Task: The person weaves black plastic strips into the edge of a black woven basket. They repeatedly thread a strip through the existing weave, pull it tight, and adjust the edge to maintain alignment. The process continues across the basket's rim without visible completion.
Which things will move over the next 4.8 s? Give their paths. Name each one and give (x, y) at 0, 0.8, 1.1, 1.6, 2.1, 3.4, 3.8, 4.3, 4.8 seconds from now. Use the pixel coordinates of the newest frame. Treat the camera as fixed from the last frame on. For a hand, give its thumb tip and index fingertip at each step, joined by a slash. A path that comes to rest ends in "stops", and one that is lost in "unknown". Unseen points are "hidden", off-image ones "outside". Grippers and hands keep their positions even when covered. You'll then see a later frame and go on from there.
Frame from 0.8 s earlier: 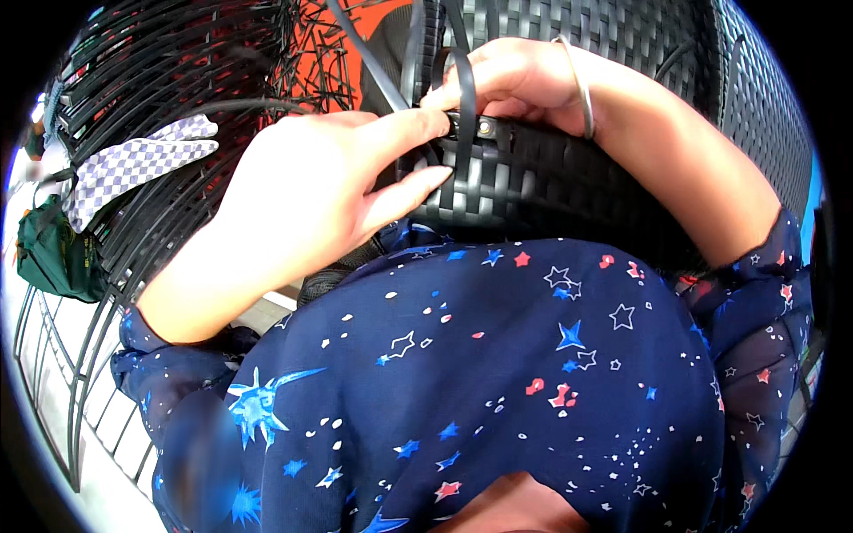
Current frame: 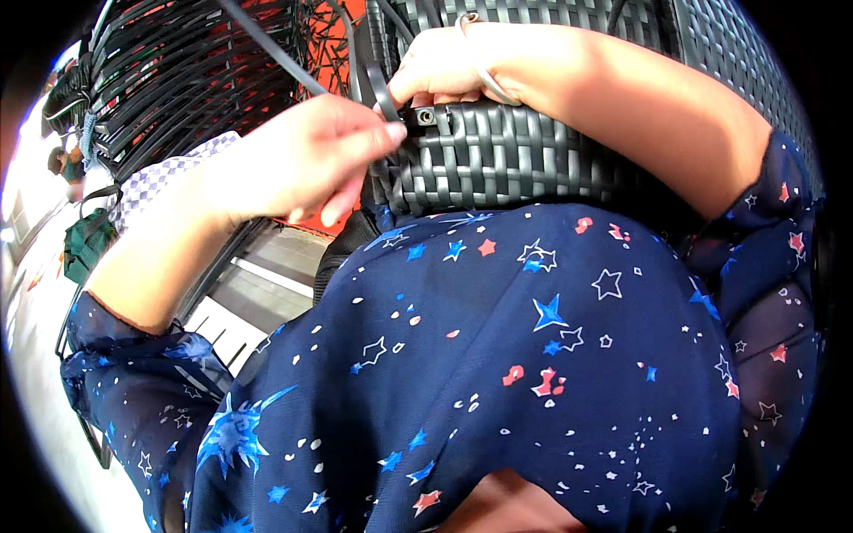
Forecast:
black plastic strip: (307, 80) (285, 70) (291, 49) (281, 56) (264, 64) (320, 50) (322, 46) (334, 48) (344, 61)
left hand: (399, 137)/(369, 177) (360, 98)/(374, 123) (354, 91)/(353, 96) (340, 112)/(345, 89) (358, 114)/(361, 90) (348, 99)/(332, 66) (357, 85)/(345, 65) (346, 86)/(379, 91) (347, 92)/(389, 98)
right hand: (378, 115)/(414, 116) (367, 82)/(391, 82) (370, 82)/(395, 78) (372, 82)/(396, 78) (375, 84)/(397, 81) (417, 89)/(398, 84) (422, 90)/(398, 86) (414, 85)/(403, 86) (456, 98)/(438, 62)

